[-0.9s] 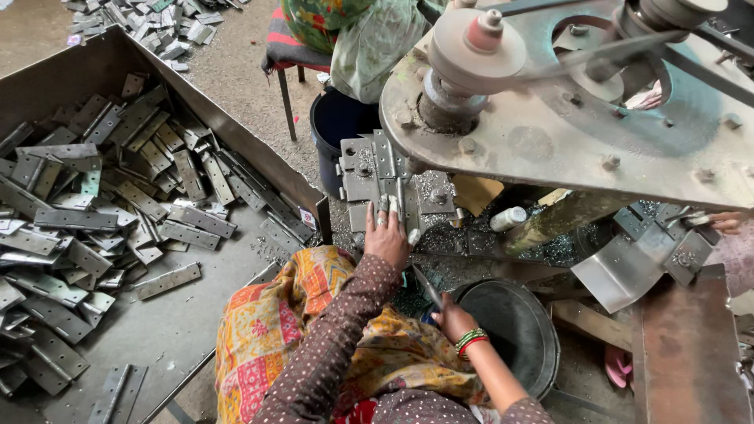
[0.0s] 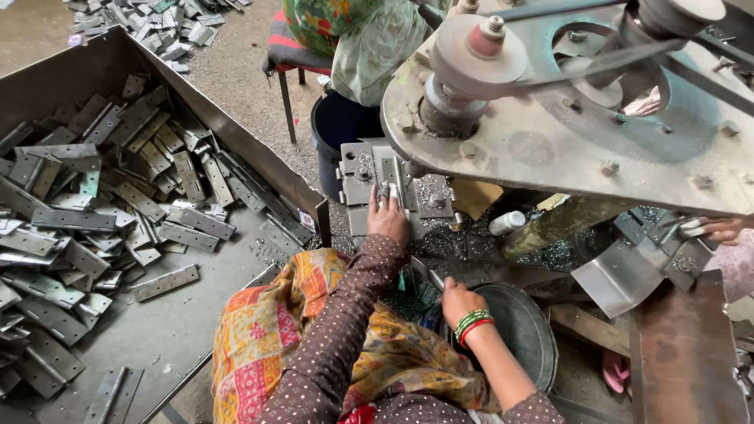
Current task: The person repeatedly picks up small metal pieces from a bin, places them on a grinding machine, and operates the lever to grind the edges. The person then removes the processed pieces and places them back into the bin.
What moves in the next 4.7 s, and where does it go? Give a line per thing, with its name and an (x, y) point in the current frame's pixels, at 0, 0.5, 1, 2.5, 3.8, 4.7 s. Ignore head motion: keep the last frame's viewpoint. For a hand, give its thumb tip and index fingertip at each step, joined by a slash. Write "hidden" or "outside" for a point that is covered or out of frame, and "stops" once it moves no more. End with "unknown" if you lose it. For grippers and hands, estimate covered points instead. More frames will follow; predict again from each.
steel hinge: (395, 185) (390, 174) (386, 170) (389, 216) (392, 208) (391, 186)
left hand: (398, 217)/(392, 206) (392, 220)/(388, 214) (389, 205)/(386, 205) (393, 246)/(383, 219) (394, 239)/(388, 228) (394, 214)/(390, 206)
right hand: (447, 298)/(453, 293) (440, 307)/(451, 294) (433, 316)/(443, 298) (439, 280)/(453, 269) (432, 309)/(444, 296) (432, 299)/(445, 294)

